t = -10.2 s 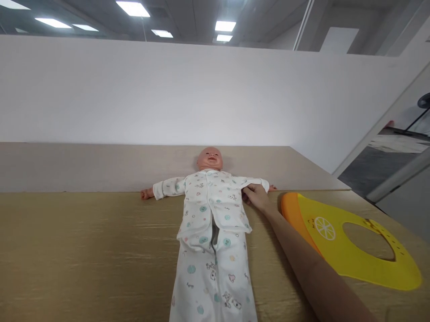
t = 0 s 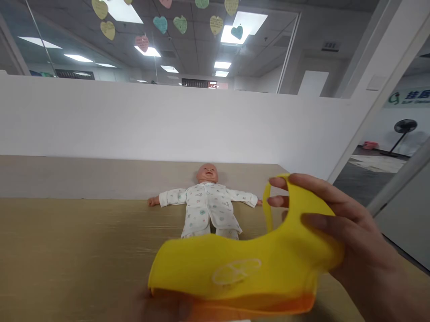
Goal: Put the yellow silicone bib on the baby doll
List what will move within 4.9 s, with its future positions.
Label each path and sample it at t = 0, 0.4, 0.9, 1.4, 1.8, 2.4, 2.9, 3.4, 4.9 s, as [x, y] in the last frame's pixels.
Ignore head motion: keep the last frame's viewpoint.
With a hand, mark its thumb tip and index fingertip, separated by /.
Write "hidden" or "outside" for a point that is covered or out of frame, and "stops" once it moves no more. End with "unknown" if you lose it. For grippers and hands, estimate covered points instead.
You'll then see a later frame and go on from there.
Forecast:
yellow silicone bib with orange pocket: [236, 272] [215, 214] [213, 192] [207, 189] [207, 191] [207, 193] [208, 196] stops
baby doll in white pajamas: [209, 224] [209, 224] [209, 224] [209, 224] [209, 224] [208, 210] [208, 212] stops
left hand: [188, 285]/[196, 253] [180, 213]/[187, 207] [195, 172]/[199, 174] [198, 173]/[197, 174] [197, 177]/[201, 179] [194, 179]/[200, 178] [193, 177]/[200, 174] [195, 179]/[201, 178] [199, 182]/[201, 180]
right hand: [299, 212]/[290, 180] [253, 175]/[245, 157] [238, 160]/[236, 145] [217, 172]/[225, 161] [218, 175]/[222, 170] [220, 174]/[218, 173] [216, 178]/[214, 177] [211, 178]/[210, 178] [212, 180]/[211, 177]

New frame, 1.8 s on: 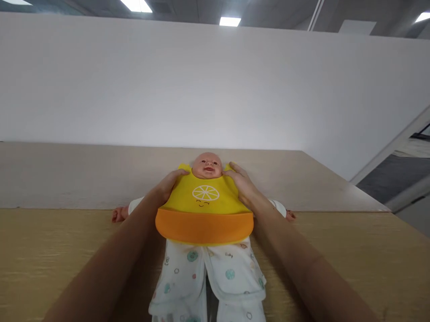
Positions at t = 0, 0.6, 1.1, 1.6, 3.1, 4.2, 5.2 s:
yellow silicone bib with orange pocket: [206, 198] [206, 200] [207, 206] [207, 210] [207, 211] stops
baby doll in white pajamas: [205, 256] [211, 261] [211, 269] [212, 277] [211, 278] [217, 276] [224, 275]
left hand: [191, 176]/[196, 178] [186, 178]/[196, 175] [183, 177]/[195, 170] [187, 179]/[197, 175] [194, 181]/[197, 178] [190, 179]/[183, 163] [188, 177]/[188, 166]
right hand: [223, 173]/[229, 162] [226, 170]/[224, 168] [219, 176]/[217, 175] [212, 176]/[211, 175] stops

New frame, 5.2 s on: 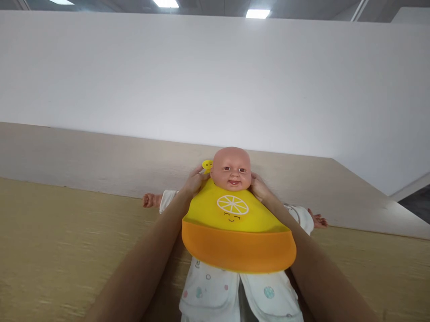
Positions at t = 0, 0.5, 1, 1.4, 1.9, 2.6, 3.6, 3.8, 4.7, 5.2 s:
baby doll in white pajamas: [238, 277] [239, 278] [239, 279] [239, 279] [240, 279] [240, 279] [241, 283] stops
left hand: [214, 177]/[213, 165] [213, 171]/[218, 169] [211, 170]/[211, 174] [213, 172]/[209, 168] [214, 172]/[212, 179] [210, 173]/[209, 179] [208, 171]/[205, 166] [209, 171]/[207, 166] [211, 173]/[217, 172] [212, 170]/[211, 177]

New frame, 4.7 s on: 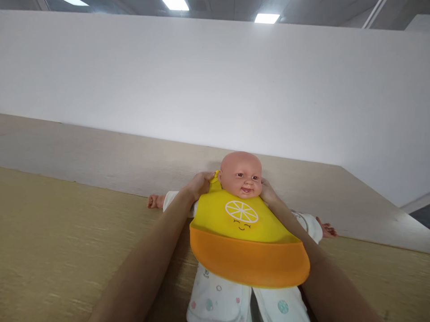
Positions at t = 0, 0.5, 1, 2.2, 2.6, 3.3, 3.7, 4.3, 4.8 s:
yellow silicone bib with orange pocket: [243, 221] [242, 220] [242, 221] [244, 221] [242, 220] [238, 217] [237, 215] [235, 215] [238, 213]
baby doll in white pajamas: [249, 292] [248, 292] [249, 292] [250, 293] [248, 292] [243, 285] stops
left hand: [218, 176]/[224, 175] [220, 173]/[218, 181] [222, 187]/[211, 188] [215, 179]/[211, 180] [218, 178]/[216, 181] [216, 180]/[220, 182] [215, 181]/[221, 183] [216, 181]/[219, 183] [215, 193]/[214, 192]
right hand: [247, 182]/[246, 181] [247, 182]/[246, 180] [247, 183]/[246, 178] [248, 182]/[248, 180] [248, 183]/[246, 179] [251, 184]/[245, 182] [250, 185]/[244, 183] [251, 186]/[246, 186] [273, 205]/[268, 201]

